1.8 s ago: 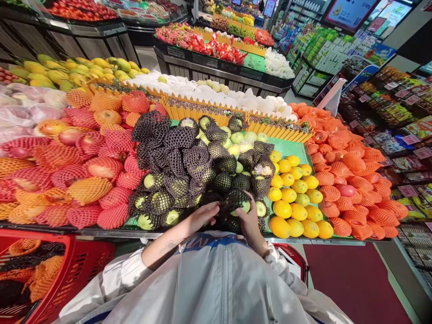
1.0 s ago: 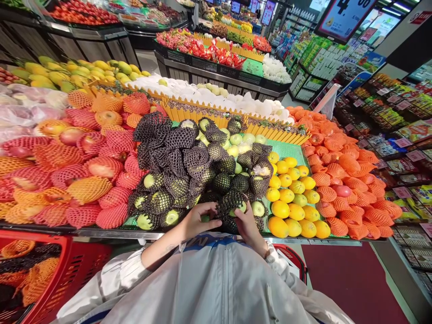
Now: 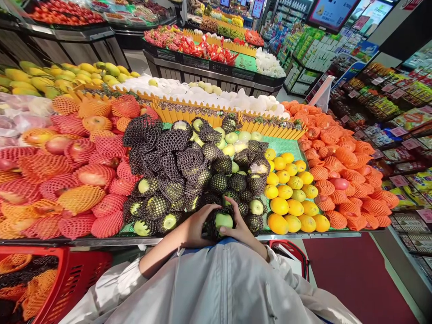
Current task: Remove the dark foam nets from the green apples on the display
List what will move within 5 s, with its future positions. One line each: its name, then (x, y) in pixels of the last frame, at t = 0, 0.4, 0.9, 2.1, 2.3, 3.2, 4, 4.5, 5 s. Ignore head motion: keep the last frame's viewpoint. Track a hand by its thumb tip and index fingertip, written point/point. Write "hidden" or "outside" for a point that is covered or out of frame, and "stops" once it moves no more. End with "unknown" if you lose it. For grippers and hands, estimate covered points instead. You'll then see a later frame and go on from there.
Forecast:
green apple: (223, 221) (232, 214) (229, 200) (229, 200) (229, 200) (229, 200) hidden hidden hidden
dark foam net: (217, 221) (226, 212) (229, 201) (229, 201) (229, 201) (229, 201) hidden hidden hidden
green apple: hidden hidden hidden hidden hidden (269, 184) (224, 194) (220, 196) (220, 194)
dark foam net: hidden hidden hidden hidden hidden (169, 177) (167, 183) (171, 183) (198, 208)
left hand: (217, 240)/(224, 209) (220, 230)/(221, 201) (188, 199)/(189, 182) (187, 206)/(191, 191) (183, 203)/(186, 190) (178, 190)/(176, 178) (174, 195)/(160, 183) (173, 196)/(169, 181) (192, 214)/(189, 210)
right hand: (222, 231)/(226, 198) (225, 223)/(230, 207) (246, 216)/(257, 202) (228, 167)/(231, 164) (234, 169)/(235, 163) (275, 185)/(260, 177) (225, 204)/(222, 186) (220, 210)/(218, 187) (217, 213)/(218, 196)

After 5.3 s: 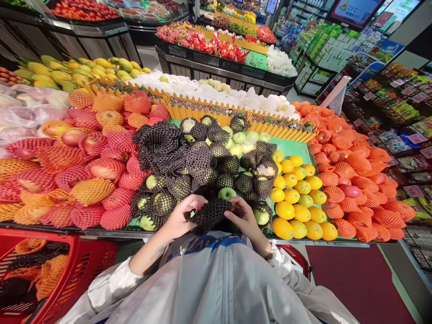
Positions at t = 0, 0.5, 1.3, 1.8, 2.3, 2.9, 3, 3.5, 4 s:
green apple: (227, 195) (227, 195) (227, 195) (227, 195) (227, 195) (227, 195) (227, 195) (233, 200) (234, 214)
dark foam net: (211, 212) (215, 222) (218, 223) (225, 218) (227, 197) (232, 196) (231, 195) (234, 197) (235, 206)
left hand: (199, 218)/(205, 205) (200, 208)/(215, 205) (206, 224)/(212, 213) (222, 214)/(223, 208) (220, 189)/(221, 193) (221, 187)/(226, 184) (220, 187)/(225, 184) (227, 188)/(232, 183) (227, 196)/(233, 192)
right hand: (225, 214)/(228, 205) (230, 215)/(230, 211) (230, 210)/(229, 209) (232, 205)/(233, 205) (236, 188)/(234, 192) (240, 191)/(240, 187) (239, 191)/(238, 187) (240, 195)/(241, 190) (247, 194)/(241, 192)

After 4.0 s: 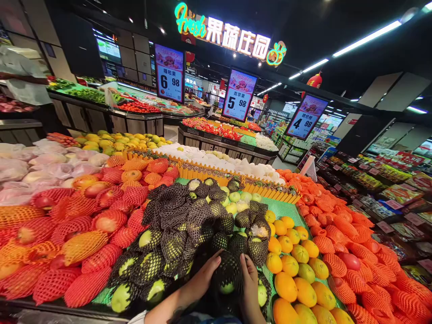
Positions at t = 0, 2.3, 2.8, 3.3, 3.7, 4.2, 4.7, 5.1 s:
green apple: (227, 276) hidden (221, 270) (243, 233) (237, 227) hidden hidden hidden
dark foam net: (227, 273) hidden (218, 279) (242, 234) (237, 227) hidden hidden hidden
left hand: (220, 257)/(227, 255) (205, 307)/(214, 253) (213, 299)/(213, 258) (213, 286)/(215, 252) (202, 281)/(209, 261) (199, 274)/(206, 258) (196, 260)/(205, 249) (197, 246)/(205, 235)

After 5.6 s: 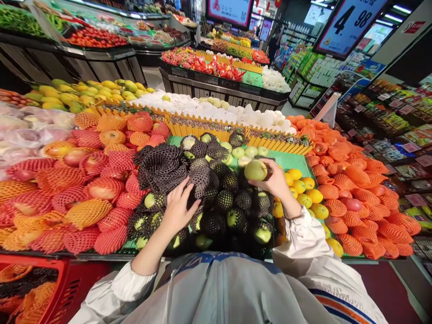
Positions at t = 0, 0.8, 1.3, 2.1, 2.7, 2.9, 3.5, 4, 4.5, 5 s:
green apple: (255, 171) (226, 213) (227, 215) (226, 213) (226, 213) (226, 213) (224, 229) (226, 228) (235, 224) (232, 230)
dark foam net: (198, 176) (188, 199) (199, 230) (221, 238) (225, 219) (226, 218) (220, 225) (223, 226) (233, 224) (232, 230)
left hand: (199, 201)/(196, 185) (183, 211)/(181, 210) (190, 216)/(192, 218) (214, 232)/(211, 230) (207, 212)/(214, 206) (208, 212)/(214, 204) (214, 216)/(215, 215) (215, 217)/(217, 216) (228, 228)/(225, 221) (225, 229)/(217, 227)
right hand: (250, 181)/(258, 162) (226, 230)/(224, 202) (234, 230)/(232, 217) (243, 225)/(238, 223) (237, 205)/(238, 211) (239, 207)/(239, 209) (236, 240)/(218, 216) (229, 241)/(221, 214) (232, 229)/(236, 211) (239, 226)/(236, 214)

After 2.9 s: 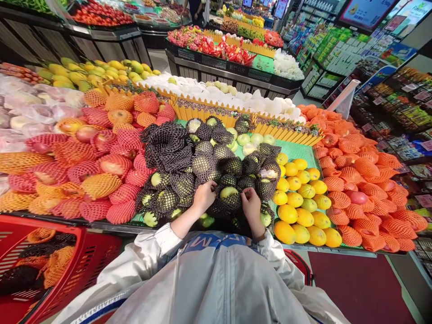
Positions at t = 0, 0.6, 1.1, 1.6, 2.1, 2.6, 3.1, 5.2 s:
green apple: (229, 195) (226, 209) (228, 209) (237, 204) (234, 209) (230, 214) (226, 215) (240, 148)
dark foam net: (228, 201) (223, 206) (225, 206) (235, 204) (234, 210) (230, 214) (227, 215) (240, 148)
left hand: (211, 193)/(217, 187) (217, 197)/(218, 196) (218, 198)/(220, 197) (230, 207)/(228, 201) (227, 207)/(220, 205) (217, 226)/(222, 200) (219, 224)/(221, 202) (208, 207)/(214, 195)
right hand: (242, 191)/(242, 193) (237, 220)/(221, 197) (230, 221)/(224, 195) (234, 209)/(239, 194) (241, 206)/(238, 196) (239, 210)/(233, 200) (227, 221)/(233, 199) (243, 157)/(239, 141)

